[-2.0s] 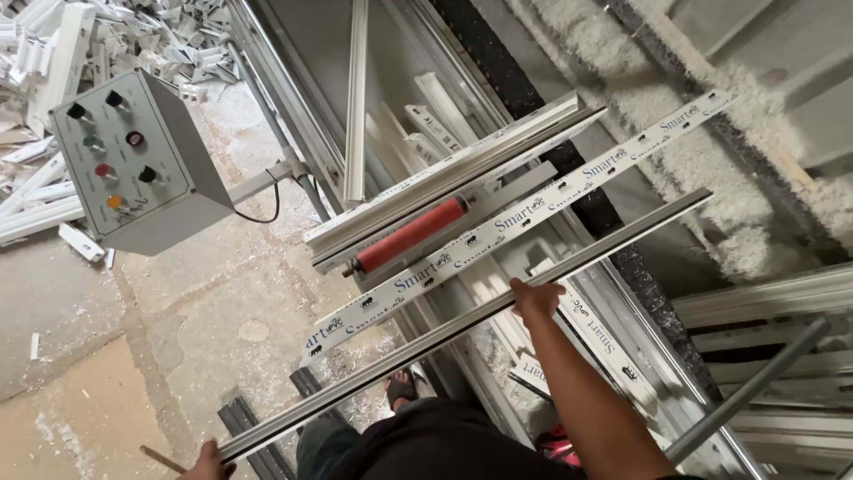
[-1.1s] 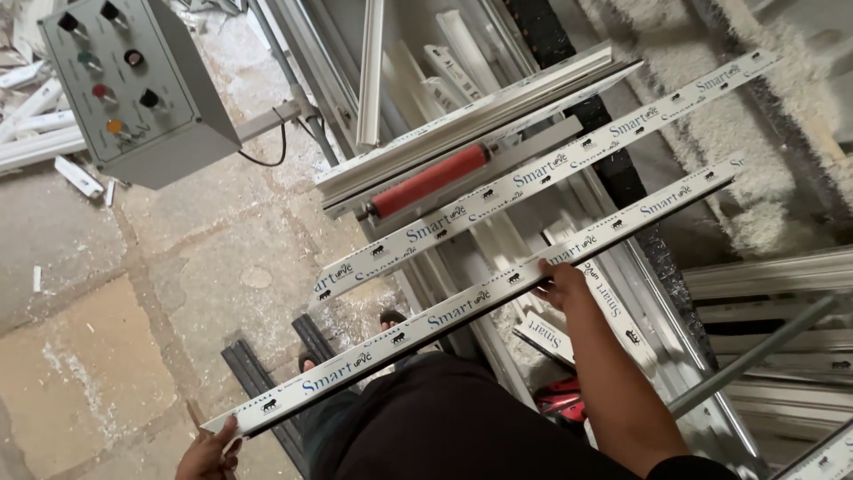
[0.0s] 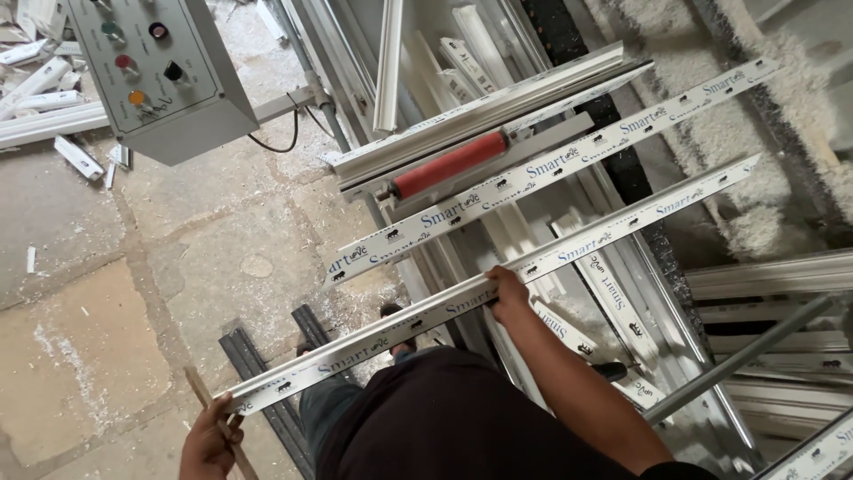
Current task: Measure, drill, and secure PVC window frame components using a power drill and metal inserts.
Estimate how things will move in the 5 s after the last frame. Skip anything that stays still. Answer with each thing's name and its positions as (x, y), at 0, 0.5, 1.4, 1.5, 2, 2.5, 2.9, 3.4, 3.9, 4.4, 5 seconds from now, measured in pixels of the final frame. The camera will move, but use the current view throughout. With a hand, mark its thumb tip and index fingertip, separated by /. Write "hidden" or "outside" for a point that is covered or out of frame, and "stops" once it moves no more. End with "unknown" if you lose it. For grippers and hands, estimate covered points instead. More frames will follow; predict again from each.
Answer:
long white PVC profile with black seal: (488, 287) (503, 273) (460, 256) (457, 256) (455, 263) (449, 262) (438, 259) (413, 256) (394, 290) (386, 301) (376, 299)
flat wooden stick: (221, 424) (215, 419) (223, 356) (229, 359) (184, 376) (182, 394) (198, 396) (176, 415) (148, 425) (152, 427) (172, 414)
left hand: (227, 395)/(227, 401) (228, 393)/(227, 380) (242, 358)/(239, 347) (247, 360)/(246, 348) (171, 354)/(193, 342) (148, 393)/(174, 377) (177, 397)/(193, 389) (161, 416)/(170, 409) (142, 418)/(157, 411) (148, 414)/(157, 414) (167, 402)/(174, 402)
right hand: (490, 270)/(494, 271) (504, 268)/(498, 262) (348, 305)/(348, 307) (339, 308)/(343, 308) (360, 303)/(358, 310) (365, 303)/(363, 310) (362, 293)/(358, 301) (353, 291)/(358, 289) (371, 296)/(367, 301) (385, 288)/(378, 293) (377, 287)/(371, 293)

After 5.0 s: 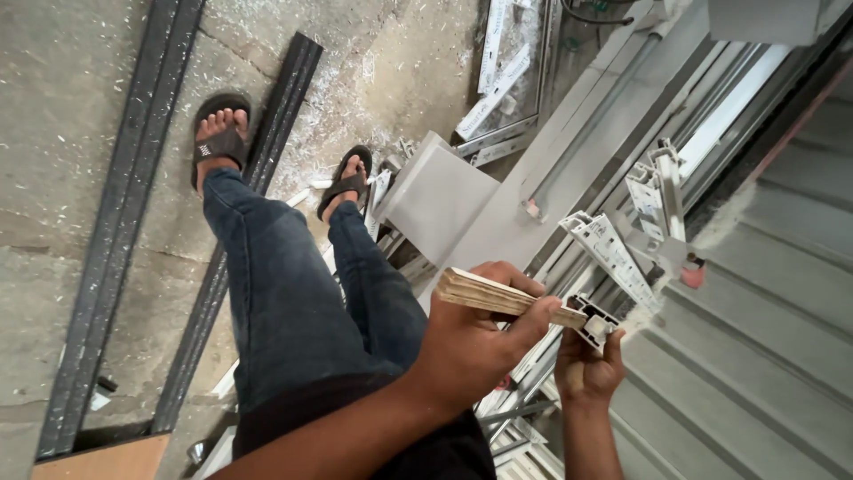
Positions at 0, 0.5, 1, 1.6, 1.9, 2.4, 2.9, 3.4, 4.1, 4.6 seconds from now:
long white PVC profile with black seal: (600, 324) (595, 316) (592, 315) (582, 316) (575, 313) (600, 311) (619, 300) (621, 305) (630, 306) (629, 312)
flat wooden stick: (509, 300) (521, 282) (506, 251) (542, 265) (485, 224) (465, 229) (449, 218) (494, 234) (486, 216) (510, 232)
left hand: (552, 307)/(540, 302) (560, 289)/(553, 289) (552, 260)/(541, 263) (590, 283)/(575, 278) (528, 236)/(517, 227) (505, 233)/(492, 243) (456, 268)/(466, 222) (513, 256)/(565, 207) (495, 243)/(497, 218) (523, 255)/(485, 239)
right hand: (626, 331)/(599, 309) (623, 327)/(603, 310) (629, 327)/(605, 307) (623, 323)/(599, 304) (593, 304)/(576, 291) (590, 274)/(568, 272) (599, 270)/(565, 270) (595, 281)/(585, 273) (622, 293)/(611, 324) (621, 287)/(602, 323)

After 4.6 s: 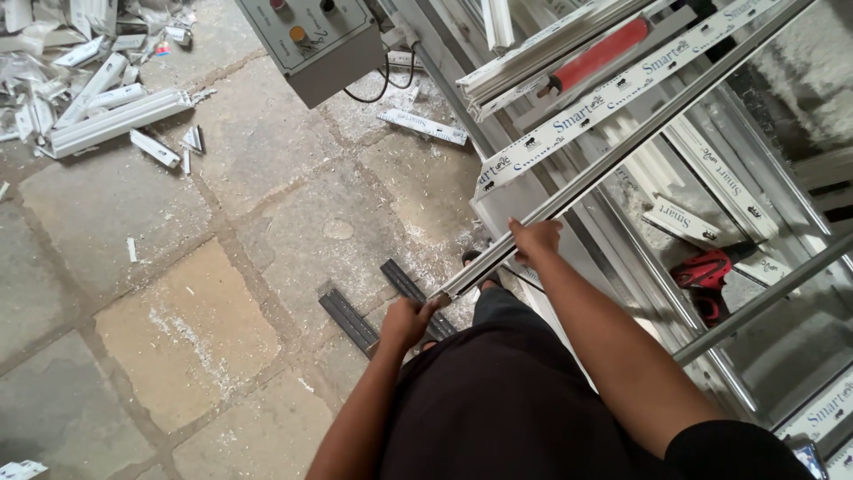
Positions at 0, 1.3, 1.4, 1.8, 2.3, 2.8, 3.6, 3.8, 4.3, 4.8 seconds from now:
long white PVC profile with black seal: (620, 153) (601, 203) stops
flat wooden stick: (421, 307) hidden hidden hidden hidden hidden hidden hidden (399, 398) (399, 398)
red and black cordless drill: (702, 272) (702, 272) (702, 272) (702, 272) (702, 272) (702, 272) (702, 272) (656, 340) (664, 337) (702, 246)
left hand: (438, 303)/(424, 321) (519, 282)/(511, 275) (555, 280)/(548, 275) (651, 289)/(643, 285) (664, 292)/(657, 286) (652, 293)/(643, 289) (698, 286)/(698, 306) (637, 286)/(634, 298) (564, 296)/(562, 295) (486, 294)/(485, 285)
right hand: (509, 221)/(554, 229) (686, 332)/(700, 336) (757, 371)/(766, 374) (719, 404)/(719, 404) (693, 408)/(703, 411) (687, 418)/(693, 425) (730, 322)/(719, 321) (697, 340)/(730, 330) (698, 353)/(749, 313) (738, 292)/(739, 233)

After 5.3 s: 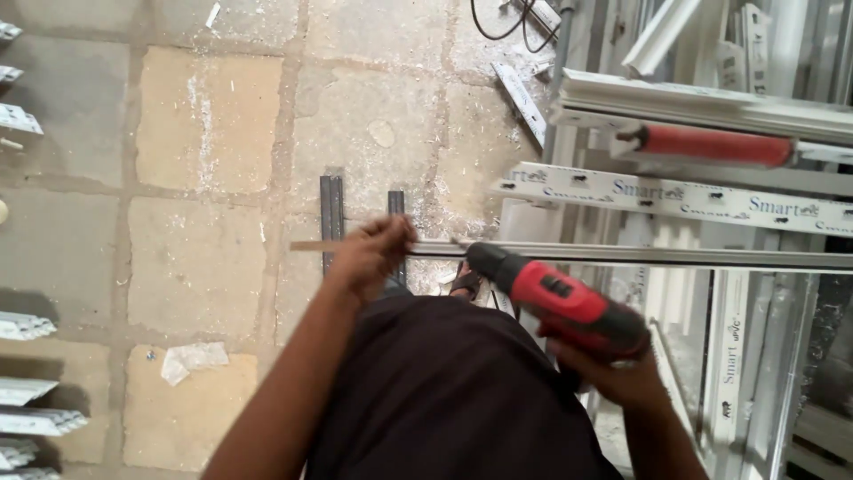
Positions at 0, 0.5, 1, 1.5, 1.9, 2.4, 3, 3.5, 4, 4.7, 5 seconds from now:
long white PVC profile with black seal: (633, 256) (633, 256) (633, 256) (633, 256) (633, 256) (634, 255) (640, 255) (646, 260) (655, 263) (665, 259) (658, 267)
flat wooden stick: (331, 245) (331, 245) (331, 245) (331, 245) (331, 245) (320, 262) (330, 265) (331, 263) (336, 266) stops
red and black cordless drill: (566, 300) (516, 281) (503, 286) (475, 293) (467, 286) (460, 283) (461, 281) (461, 276) stops
left hand: (400, 221)/(407, 220) (400, 211)/(410, 218) (405, 212)/(415, 223) (414, 227)/(418, 240) (430, 254)/(436, 259) (391, 253)/(384, 230) (402, 265)/(392, 250) (403, 265)/(389, 257) (403, 268)/(399, 256) stops
right hand: (556, 349)/(554, 329) (491, 318)/(490, 288) (480, 316)/(477, 288) (457, 305)/(469, 267) (451, 305)/(457, 280) (441, 307)/(451, 279) (439, 301)/(449, 278) (441, 297)/(450, 279) (443, 294)/(444, 267) (433, 288)/(443, 246) (437, 282)/(444, 246)

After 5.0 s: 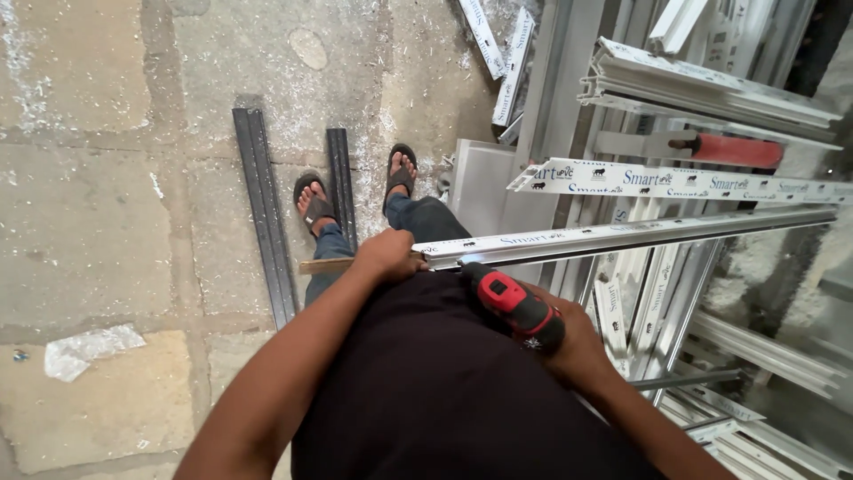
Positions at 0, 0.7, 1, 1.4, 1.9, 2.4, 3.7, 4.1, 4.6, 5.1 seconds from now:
red and black cordless drill: (513, 304) (499, 306) (498, 306) (496, 307) (505, 297) (514, 296) (512, 294) (506, 300) (505, 292) (510, 292)
right hand: (509, 333)/(507, 287) (506, 329)/(497, 277) (504, 332)/(498, 278) (508, 334)/(497, 272) (506, 326)/(515, 260) (505, 325)/(511, 271) (503, 324)/(507, 270) (508, 318)/(506, 267) stops

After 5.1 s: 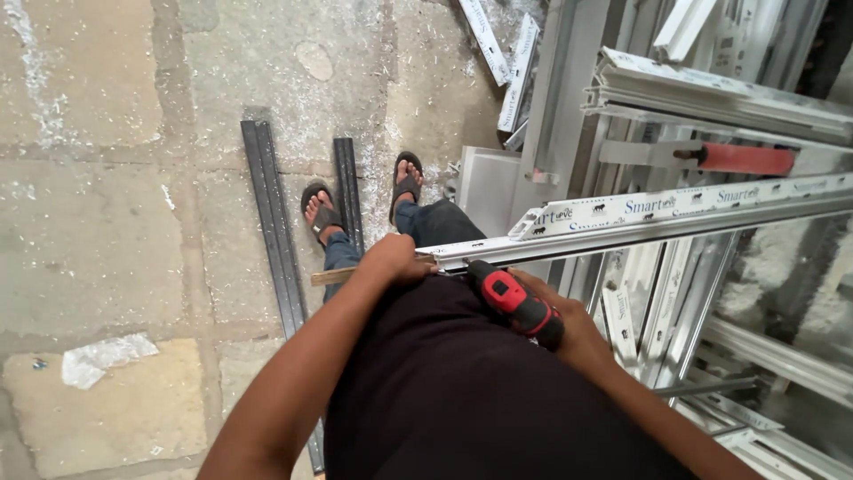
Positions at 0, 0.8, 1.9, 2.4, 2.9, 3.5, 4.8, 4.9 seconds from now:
long white PVC profile with black seal: (637, 233) (635, 234) (635, 235) (632, 230) (636, 232) (641, 239) (734, 316) (741, 333)
flat wooden stick: (352, 273) (350, 269) (369, 256) (370, 241) (408, 246) (406, 247) (459, 220) (452, 220)
red and black cordless drill: (514, 301) (514, 299) (514, 292) (511, 292) (508, 298) (511, 296) (574, 396) (577, 397)
left hand: (434, 272)/(406, 261) (427, 272)/(399, 263) (416, 263)/(410, 252) (391, 249)/(380, 255) (464, 248)/(425, 243) (463, 247)/(424, 245) (455, 245)/(433, 232) (448, 242)/(425, 230)
right hand: (514, 327)/(510, 272) (512, 324)/(521, 267) (505, 322)/(533, 302) (502, 320)/(531, 304) (499, 328)/(509, 267) (512, 328)/(512, 263) (556, 398)/(564, 398) (562, 394)/(574, 395)

